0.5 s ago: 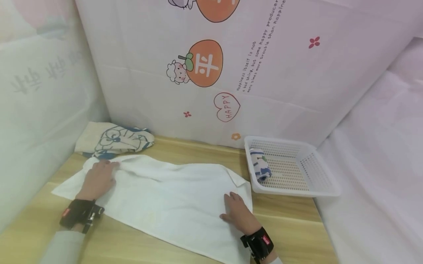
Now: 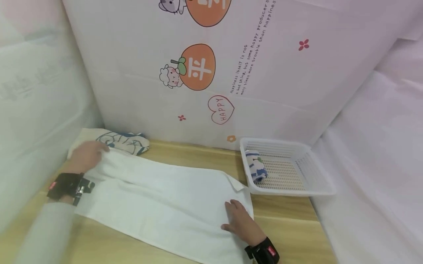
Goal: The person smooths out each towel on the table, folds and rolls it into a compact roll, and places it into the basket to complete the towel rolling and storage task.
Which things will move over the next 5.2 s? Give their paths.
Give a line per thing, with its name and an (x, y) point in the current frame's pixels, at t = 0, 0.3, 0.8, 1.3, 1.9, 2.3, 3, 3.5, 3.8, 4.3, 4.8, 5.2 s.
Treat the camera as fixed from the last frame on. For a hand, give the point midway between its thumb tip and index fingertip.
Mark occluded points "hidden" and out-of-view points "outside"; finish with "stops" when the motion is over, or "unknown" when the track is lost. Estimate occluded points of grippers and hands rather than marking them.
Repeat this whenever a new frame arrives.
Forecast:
white towel: (160, 199) (161, 198) (158, 198) (155, 194) (157, 194) (157, 191) (157, 191) (157, 191) (156, 190) (155, 192) (156, 190) (158, 188)
left hand: (108, 152) (111, 139) (106, 179) (93, 192) (108, 163) (103, 167) (66, 221) (63, 210) (54, 207) (60, 206) (71, 224) (61, 199)
right hand: (228, 216) (229, 210) (223, 183) (224, 171) (226, 167) (223, 168) (241, 239) (243, 231) (247, 230) (245, 220) (247, 209) (250, 200)

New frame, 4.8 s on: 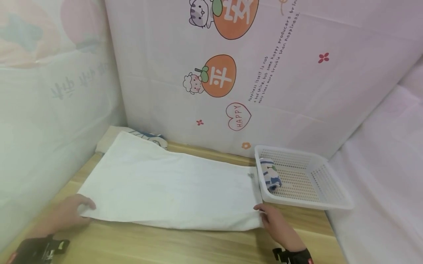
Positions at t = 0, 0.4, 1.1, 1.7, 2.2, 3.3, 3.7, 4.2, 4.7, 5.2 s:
white towel: (175, 189) (177, 187) (179, 171) (180, 170) (180, 171) (175, 173) (175, 172) (173, 172) stops
left hand: (96, 216) (90, 191) (115, 133) (118, 136) (113, 158) (115, 134) (120, 135) (113, 134) stops
right hand: (262, 213) (265, 205) (262, 169) (254, 161) (238, 192) (245, 183) (245, 181) (246, 179) (248, 173) (246, 170)

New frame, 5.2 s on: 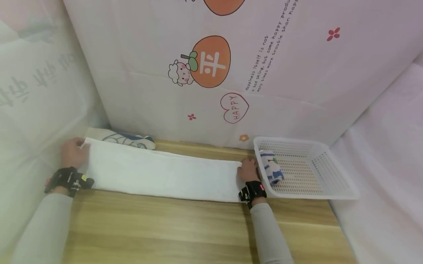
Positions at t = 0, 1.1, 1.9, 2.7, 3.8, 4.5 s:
white towel: (164, 175) (161, 174) (164, 174) (163, 176) (188, 176) (196, 178)
left hand: (89, 141) (86, 146) (78, 161) (74, 166) (189, 144) (182, 179)
right hand: (245, 165) (241, 163) (232, 171) (233, 177) (219, 168) (217, 178)

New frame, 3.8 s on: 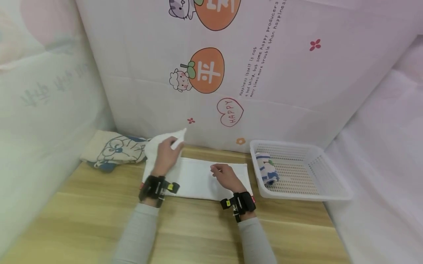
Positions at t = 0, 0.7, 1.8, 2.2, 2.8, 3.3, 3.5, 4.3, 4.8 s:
white towel: (185, 173) (193, 176) (201, 178) (202, 177) (203, 177) (206, 178) (207, 177) (208, 184) (210, 186)
left hand: (187, 144) (180, 176) (168, 185) (167, 186) (167, 184) (171, 187) (172, 188) (170, 191) (175, 190)
right hand: (215, 167) (214, 177) (235, 178) (240, 182) (235, 183) (247, 183) (249, 180) (255, 189) (256, 195)

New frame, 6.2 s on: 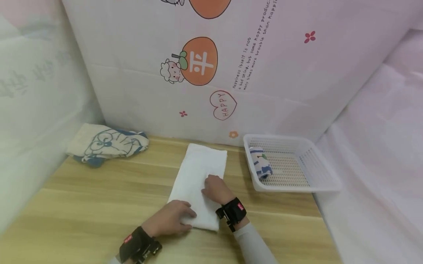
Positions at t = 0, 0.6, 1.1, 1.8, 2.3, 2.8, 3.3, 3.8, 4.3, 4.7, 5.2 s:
white towel: (197, 183) (200, 179) (198, 180) (197, 176) (199, 177) (199, 176) (200, 178) (200, 178) (200, 186) (199, 187) (201, 193)
left hand: (197, 222) (197, 212) (197, 204) (194, 197) (198, 198) (199, 191) (197, 195) (197, 189) (200, 193) (199, 188) (201, 194)
right hand: (209, 190) (208, 197) (208, 206) (206, 205) (206, 196) (210, 200) (209, 197) (212, 194) (210, 192) (209, 195) (206, 193)

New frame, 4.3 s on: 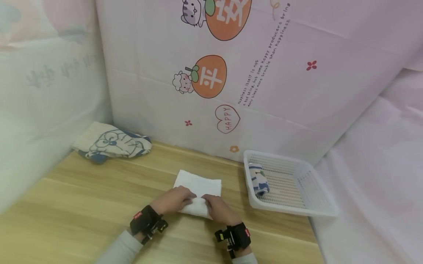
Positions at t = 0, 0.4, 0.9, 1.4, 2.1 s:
left hand: (197, 200) (196, 195) (198, 201) (198, 192) (199, 200)

